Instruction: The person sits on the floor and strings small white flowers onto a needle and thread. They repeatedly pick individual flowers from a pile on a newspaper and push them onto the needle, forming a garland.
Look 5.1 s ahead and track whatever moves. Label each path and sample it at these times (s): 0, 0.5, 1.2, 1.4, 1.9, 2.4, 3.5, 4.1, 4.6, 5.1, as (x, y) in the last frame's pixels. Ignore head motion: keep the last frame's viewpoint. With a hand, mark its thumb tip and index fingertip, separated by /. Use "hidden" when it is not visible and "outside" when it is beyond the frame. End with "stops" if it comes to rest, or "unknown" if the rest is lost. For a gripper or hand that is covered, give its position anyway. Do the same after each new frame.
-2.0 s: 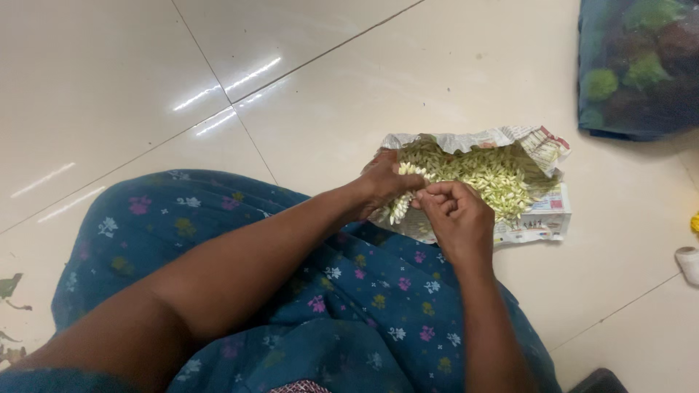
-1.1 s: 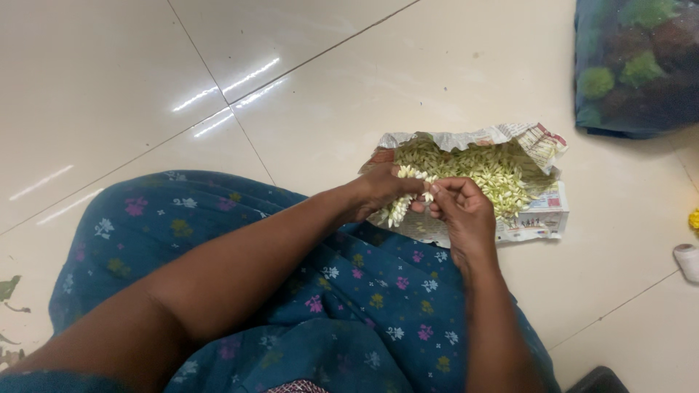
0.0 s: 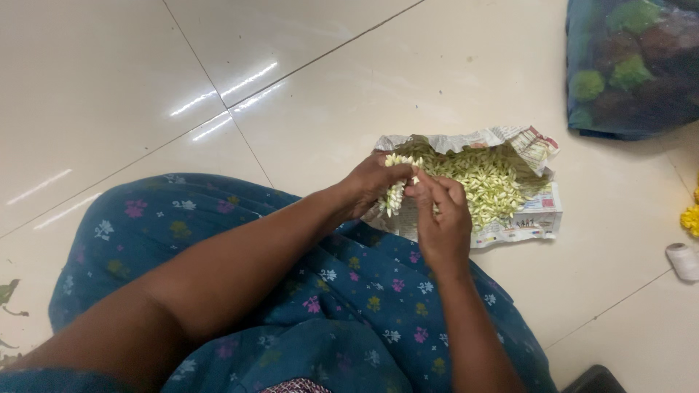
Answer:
white jasmine garland: (398, 179) (402, 190) (404, 189) (405, 189) (401, 177) (385, 208) (408, 168) (422, 207) stops
left hand: (416, 170)/(400, 165) (421, 186)/(404, 181) (433, 181)/(424, 193) (432, 182)/(429, 194) (428, 165)/(429, 171) (413, 198)/(420, 206) (422, 156)/(423, 159) (452, 202)/(461, 210) (460, 217)/(443, 212) (459, 213)/(451, 220)
right hand: (421, 189)/(418, 176) (431, 189)/(432, 176) (481, 193)/(470, 203) (481, 189)/(478, 197) (506, 210)/(496, 223) (475, 252)/(465, 264) (395, 234)/(387, 249) (442, 284)/(434, 301) (518, 282)/(521, 271) (493, 237)/(470, 249)

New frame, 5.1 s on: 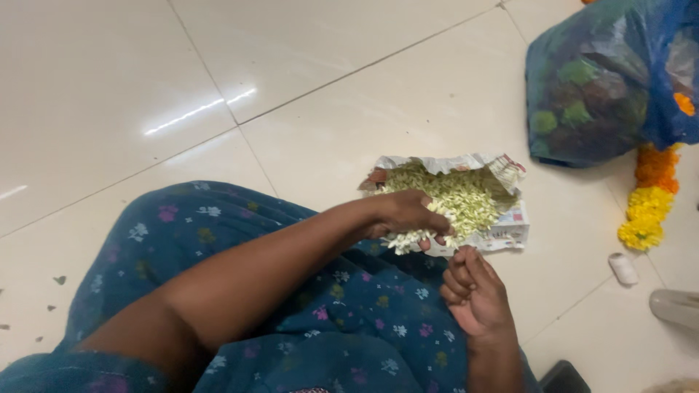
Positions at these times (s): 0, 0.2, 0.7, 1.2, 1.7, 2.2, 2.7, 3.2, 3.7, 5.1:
white jasmine garland: (421, 229) (418, 231) (430, 223) (420, 244) (422, 260) (418, 237) (417, 238) (415, 241) (419, 239) (420, 255)
left hand: (453, 230)/(444, 236) (447, 237)/(436, 243) (445, 229)/(437, 217) (450, 234)/(452, 245) (446, 256)/(448, 263) (447, 240)/(442, 243) (448, 240)/(440, 239) (445, 244)/(438, 247) (449, 244)/(443, 238) (444, 273)/(447, 263)
right hand: (477, 251)/(459, 261) (483, 248)/(470, 257) (459, 252)/(448, 257) (438, 257)/(426, 259) (455, 258)/(449, 260) (476, 256)/(471, 260) (514, 287)/(503, 294) (480, 252)/(475, 231) (497, 256)/(491, 257) (526, 259)/(456, 215)

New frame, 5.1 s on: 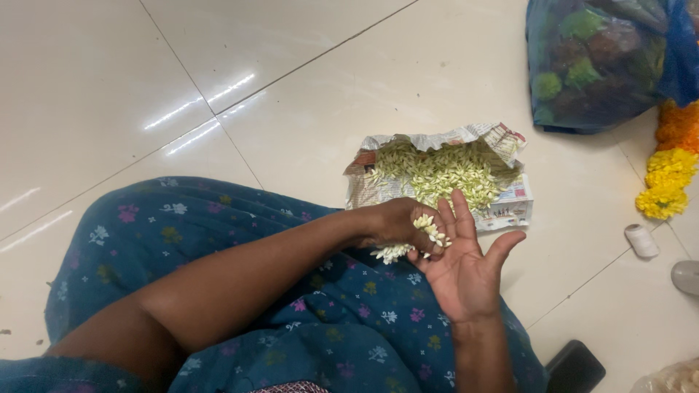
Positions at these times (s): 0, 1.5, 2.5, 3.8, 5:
white jasmine garland: (415, 237) (410, 218) (400, 196) (396, 228) (387, 249)
left hand: (440, 255)/(444, 243) (432, 210)/(446, 214) (425, 189)/(426, 198) (420, 228)/(417, 233) (412, 255)/(409, 257)
right hand: (524, 236)/(451, 192) (528, 247)/(454, 209) (477, 243)/(470, 233) (594, 265)/(581, 239) (385, 191)/(377, 167)

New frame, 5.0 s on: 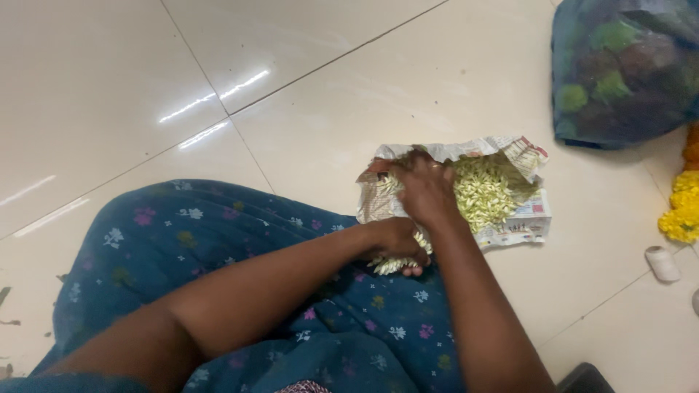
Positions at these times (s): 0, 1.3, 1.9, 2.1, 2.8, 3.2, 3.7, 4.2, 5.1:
white jasmine garland: (401, 257) (392, 258) (389, 258) stops
left hand: (426, 264)/(422, 266) (413, 260)/(405, 262) (413, 259)/(405, 262) (414, 258)/(406, 261) (413, 259)/(403, 263) stops
right hand: (401, 195)/(393, 171) (420, 213)/(430, 204) (442, 203)/(440, 196) (413, 200)/(411, 191) (444, 210)/(444, 201) (422, 222)/(428, 223) (416, 214)/(419, 210) (420, 220)/(422, 216) (434, 213)/(439, 211)

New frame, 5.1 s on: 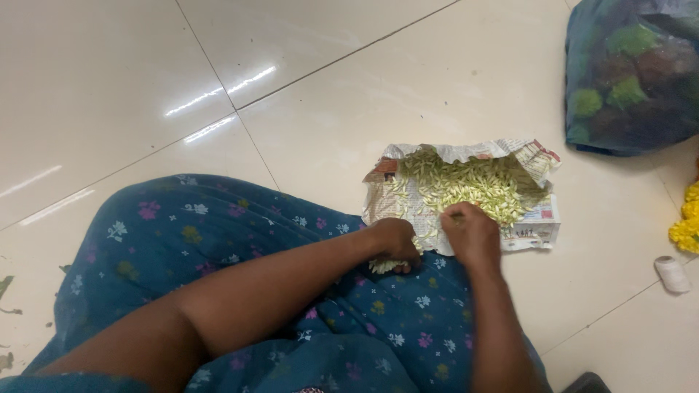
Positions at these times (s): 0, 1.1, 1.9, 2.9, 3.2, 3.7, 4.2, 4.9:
white jasmine garland: (391, 262) (389, 261) (390, 258) (394, 252) (395, 246) (393, 236) (390, 237) (389, 241)
left hand: (417, 264)/(406, 266) (418, 266)/(404, 267) (416, 261)/(406, 261) (416, 246)/(402, 248) (420, 242)/(398, 230) (416, 226)/(399, 222) (414, 228)/(405, 232) (406, 226)/(395, 221)
right hand: (441, 215)/(446, 213) (441, 220)/(446, 217) (430, 223)/(433, 221) (422, 223)/(426, 223) (425, 226)/(426, 225) (445, 227)/(447, 231) (428, 217)/(433, 220) (463, 195)/(463, 194)

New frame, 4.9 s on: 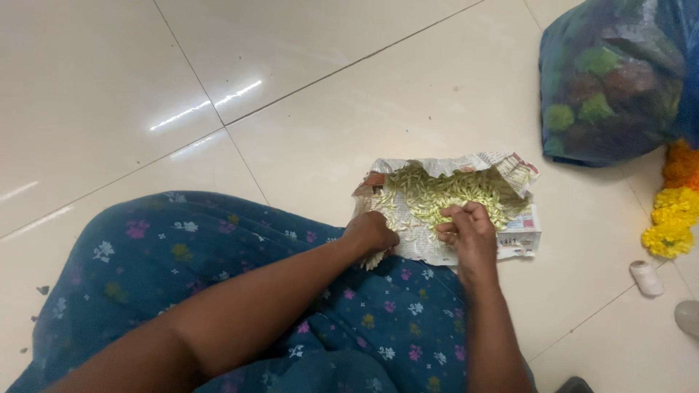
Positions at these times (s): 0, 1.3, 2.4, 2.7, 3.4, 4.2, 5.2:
white jasmine garland: (376, 254) (380, 251) (410, 232) (410, 234) (405, 223) (381, 211) (379, 200)
left hand: (392, 240)/(382, 235) (400, 238)/(386, 234) (436, 220)/(436, 226) (435, 224)/(435, 229) (428, 213)/(425, 218) (396, 194)/(390, 178) (391, 182)/(388, 193)
right hand: (447, 208)/(448, 207) (425, 241)/(427, 235) (449, 228)/(449, 223) (446, 232)/(445, 229) (430, 225)/(429, 214) (415, 240)/(417, 238) (411, 227)/(415, 225)

